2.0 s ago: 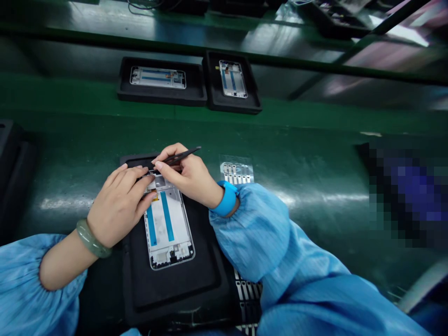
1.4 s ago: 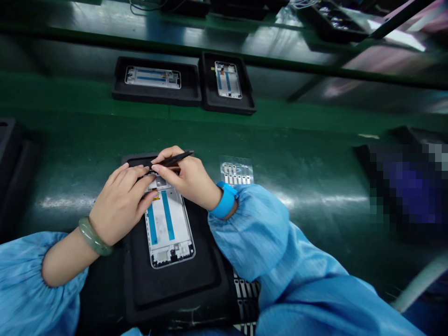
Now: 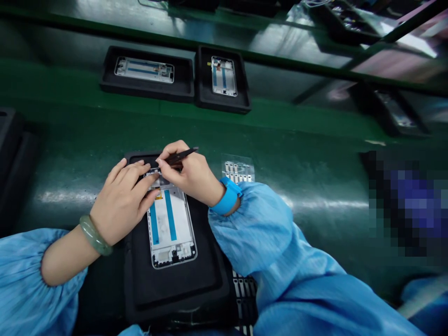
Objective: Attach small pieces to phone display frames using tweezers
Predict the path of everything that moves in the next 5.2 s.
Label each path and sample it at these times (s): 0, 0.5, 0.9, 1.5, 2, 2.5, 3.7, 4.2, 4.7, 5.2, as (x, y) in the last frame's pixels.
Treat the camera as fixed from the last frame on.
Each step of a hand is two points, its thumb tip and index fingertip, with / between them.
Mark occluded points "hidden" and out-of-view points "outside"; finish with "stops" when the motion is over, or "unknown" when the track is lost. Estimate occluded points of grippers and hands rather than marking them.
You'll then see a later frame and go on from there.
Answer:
black tweezers: (179, 156) (172, 172) (185, 151) (187, 149) (184, 150) (183, 151) (178, 155) stops
right hand: (161, 161)/(162, 160) (161, 167)/(157, 169) (162, 158)/(167, 157) (163, 156)/(169, 154) (161, 157)/(167, 155) (160, 158)/(166, 156) (155, 161)/(162, 159) stops

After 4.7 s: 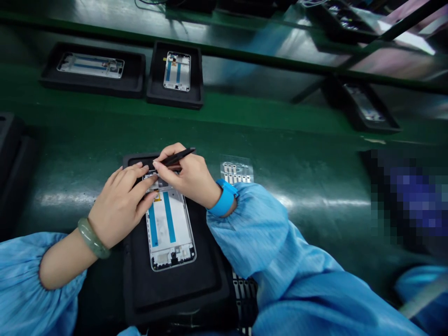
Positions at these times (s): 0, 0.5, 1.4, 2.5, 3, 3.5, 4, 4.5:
black tweezers: (175, 158) (174, 157) (181, 152) (175, 161) (177, 154) (168, 148) (163, 152) (182, 142)
left hand: (154, 194)/(157, 177) (154, 193)/(156, 178) (154, 193)/(155, 178) (154, 193)/(156, 179) (156, 191)/(157, 178) (156, 192)/(157, 179) (156, 192)/(151, 186) (154, 191)/(148, 187)
right hand: (156, 164)/(159, 163) (152, 166)/(158, 163) (159, 159)/(163, 158) (158, 164)/(159, 165) (160, 159)/(164, 160) (157, 159)/(158, 158) (155, 162)/(154, 162) (161, 150)/(169, 147)

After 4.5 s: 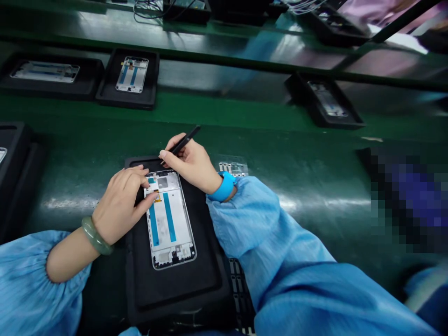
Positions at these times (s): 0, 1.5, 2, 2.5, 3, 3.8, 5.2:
black tweezers: (181, 145) (182, 139) (181, 138) (203, 122) (179, 152) (257, 115) (258, 162)
black foam tray: (174, 237) (174, 237) (174, 237) (174, 237) (171, 236) (196, 74) (196, 74)
phone display frame with blue strips: (170, 219) hidden hidden (118, 246) (164, 221) (199, 69) (199, 69)
black foam tray: (129, 78) (129, 78) (129, 78) (129, 78) (129, 78) (92, 76) (169, 230)
phone display frame with blue strips: (132, 75) (132, 75) (132, 75) (132, 75) (132, 75) (95, 70) (173, 224)
left hand: (155, 193)/(149, 189) (88, 203)/(102, 186) (91, 229)/(98, 225) (121, 167)/(116, 148) (154, 196)/(158, 176) (112, 119)/(106, 103) (230, 306)/(231, 255)
right hand: (161, 153)/(168, 150) (161, 145)/(169, 144) (161, 146)/(168, 143) (188, 123)/(180, 123) (174, 156)/(171, 151) (247, 112)/(238, 121) (238, 159)/(241, 161)

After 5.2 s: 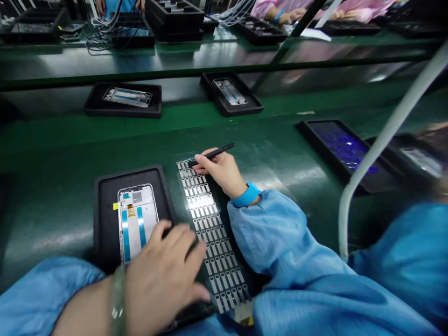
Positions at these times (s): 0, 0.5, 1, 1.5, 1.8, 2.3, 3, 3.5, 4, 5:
black tweezers: (211, 155) (209, 154) (206, 157) (167, 175) (153, 167) (152, 176) stops
black foam tray: (137, 233) (144, 241) stops
phone display frame with blue strips: (139, 227) (141, 236) stops
small adhesive piece: hidden (186, 166) (183, 172) (139, 203) (130, 188) (131, 197) (131, 198) (131, 197) (131, 197) hidden
left hand: (208, 290)/(203, 243) (199, 220)/(200, 201) (189, 200)/(188, 189) (135, 201)/(139, 198) (127, 215)/(130, 200) (128, 220)/(130, 205) (129, 220)/(130, 205) (129, 219)/(131, 205) (128, 220)/(137, 203) (129, 218)/(135, 199)
right hand: (195, 156)/(200, 157) (191, 155)/(196, 155) (192, 157)/(195, 159) (145, 187)/(152, 181) (133, 177)/(141, 172) (134, 189)/(139, 185) (135, 190)/(139, 185) (135, 190)/(138, 186) (135, 190)/(138, 185) (137, 187)/(139, 181)

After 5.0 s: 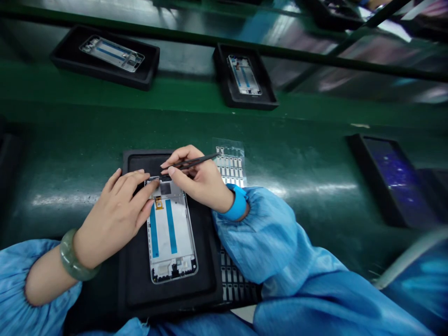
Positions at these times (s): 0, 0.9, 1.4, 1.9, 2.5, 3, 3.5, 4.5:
black tweezers: (190, 163) (176, 183) (185, 167) (185, 166) (182, 170) (181, 164) stops
right hand: (168, 170)/(170, 164) (166, 179)/(159, 178) (166, 172)/(165, 169) (165, 172)/(165, 169) (165, 174)/(163, 171) (162, 171)/(162, 169) (165, 168)/(167, 166) (163, 168)/(165, 165)

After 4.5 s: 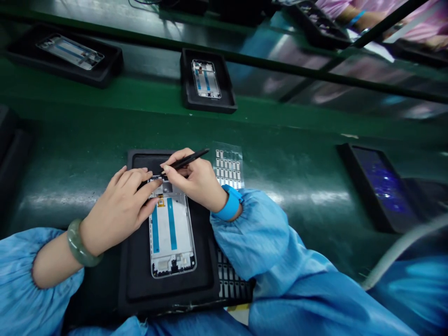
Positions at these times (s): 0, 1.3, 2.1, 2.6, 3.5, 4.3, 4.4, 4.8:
black tweezers: (184, 161) (179, 172) (238, 133) (314, 116) (276, 146) (246, 157) stops
black foam tray: (170, 229) (170, 229) (180, 183) (262, 91) (296, 72) stops
phone display frame with blue strips: (171, 226) (171, 226) (183, 187) (259, 84) (288, 66) stops
black foam tray: (207, 81) (207, 81) (207, 81) (207, 81) (175, 100) (164, 206) stops
phone display frame with blue strips: (206, 78) (206, 78) (206, 78) (206, 78) (171, 98) (156, 200) (152, 192) (152, 192)
left hand: (155, 199)/(161, 183) (154, 199)/(159, 184) (134, 175)/(133, 154) (151, 150)/(149, 138) (162, 139)/(160, 134) (196, 284)/(186, 264) (216, 261)/(210, 232) (225, 223)/(224, 200)
right hand: (165, 168)/(167, 165) (169, 170)/(165, 170) (224, 134)/(225, 133) (303, 112)/(294, 115) (256, 135)/(254, 139) (229, 152)/(232, 158) stops

